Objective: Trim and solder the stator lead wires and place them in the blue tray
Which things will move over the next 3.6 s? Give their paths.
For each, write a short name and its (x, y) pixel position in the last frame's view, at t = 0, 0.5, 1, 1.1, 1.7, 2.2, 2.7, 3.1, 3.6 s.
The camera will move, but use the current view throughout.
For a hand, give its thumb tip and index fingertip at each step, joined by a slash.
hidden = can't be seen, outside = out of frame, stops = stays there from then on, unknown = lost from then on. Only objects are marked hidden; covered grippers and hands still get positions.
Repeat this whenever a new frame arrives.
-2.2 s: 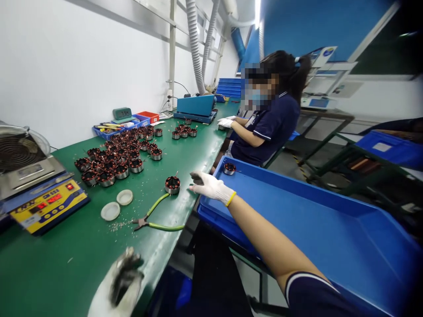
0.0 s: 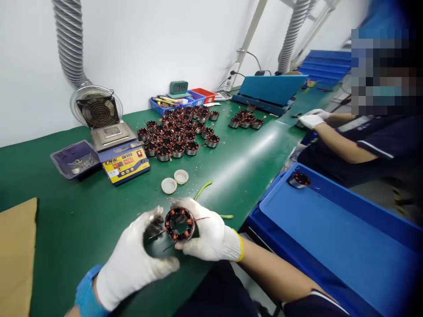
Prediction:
copper-wound stator: (180, 225) (207, 209) (225, 202) (221, 201) (182, 178) (179, 177) (175, 175) (170, 174) (115, 115)
left hand: (174, 246)/(160, 208) (194, 208)/(189, 224) (215, 200)/(210, 207) (194, 190)/(199, 196) (142, 195)/(140, 196) (148, 195)/(146, 195) (150, 195)/(148, 194) stops
right hand: (176, 247)/(173, 202) (209, 223)/(207, 185) (232, 216)/(226, 176) (225, 216)/(220, 177) (182, 191)/(177, 166) (179, 191)/(173, 166) (170, 176)/(171, 176) (166, 176)/(168, 176) (111, 119)/(112, 122)

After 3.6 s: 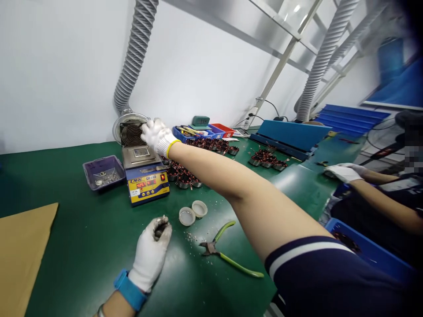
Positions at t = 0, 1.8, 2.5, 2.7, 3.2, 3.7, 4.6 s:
copper-wound stator: (148, 137) (168, 240) (176, 243) (175, 243) (181, 249) (191, 268) (198, 275)
left hand: (170, 224)/(168, 220) (181, 239)/(165, 222) (196, 249)/(175, 231) (195, 247)/(176, 234) (196, 254)/(176, 228) (211, 280)/(197, 233) (209, 283)/(189, 232)
right hand: (146, 140)/(145, 142) (165, 255)/(167, 218) (188, 280)/(184, 224) (182, 282)/(181, 225) (186, 274)/(183, 236) (204, 278)/(196, 263) (206, 279)/(205, 247)

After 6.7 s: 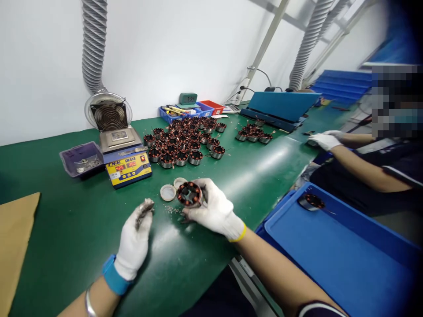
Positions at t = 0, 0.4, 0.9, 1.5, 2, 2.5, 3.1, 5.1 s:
copper-wound stator: (190, 195) (178, 185) (173, 173) (118, 118) (113, 116) (142, 133) (218, 187) (367, 225)
right hand: (185, 209)/(191, 185) (179, 196)/(179, 178) (176, 182)/(177, 165) (118, 120)/(133, 119) (114, 116)/(129, 118) (152, 123)/(144, 128) (203, 201)/(202, 173) (344, 221)/(357, 222)

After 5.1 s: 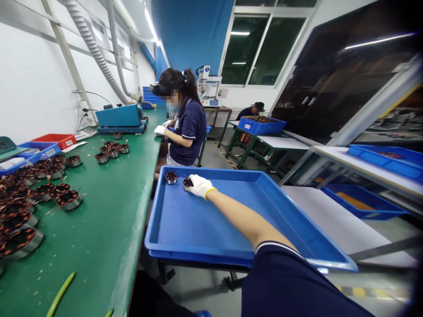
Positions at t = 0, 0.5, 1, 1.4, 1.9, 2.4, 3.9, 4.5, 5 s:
copper-wound stator: (188, 184) (182, 179) (157, 203) (157, 203) (157, 203) (157, 203) hidden hidden hidden
green-handled wire cutters: (59, 299) (59, 299) (59, 299) outside (74, 309) (72, 313) stops
right hand: (185, 187)/(189, 181) (182, 183)/(181, 178) (131, 241)/(121, 227) outside outside unknown

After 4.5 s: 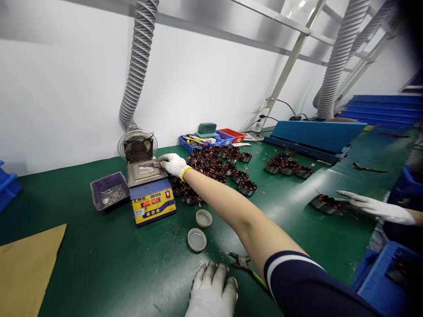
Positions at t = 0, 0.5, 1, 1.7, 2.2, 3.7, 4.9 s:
right hand: (162, 164)/(157, 162) (158, 163)/(154, 160) (162, 167)/(156, 163) (163, 166)/(158, 163) (167, 161)/(164, 158) (158, 168)/(158, 170) (159, 166)/(159, 167)

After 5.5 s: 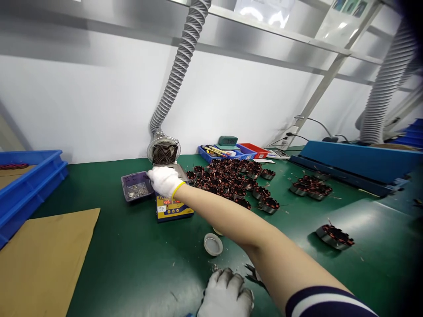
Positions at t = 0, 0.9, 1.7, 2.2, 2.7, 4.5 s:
flat metal scraper: (148, 179) (139, 203) hidden hidden hidden hidden
copper-wound stator: hidden (242, 207) (248, 205) (259, 230) outside outside
left hand: (249, 301)/(247, 290) (248, 314)/(250, 291) outside/(257, 291) (257, 296)/(240, 261) outside (235, 292)/(246, 302)
right hand: (153, 180)/(150, 178) (148, 203)/(144, 200) (255, 214)/(245, 196) (264, 243)/(252, 214) (298, 307)/outside outside

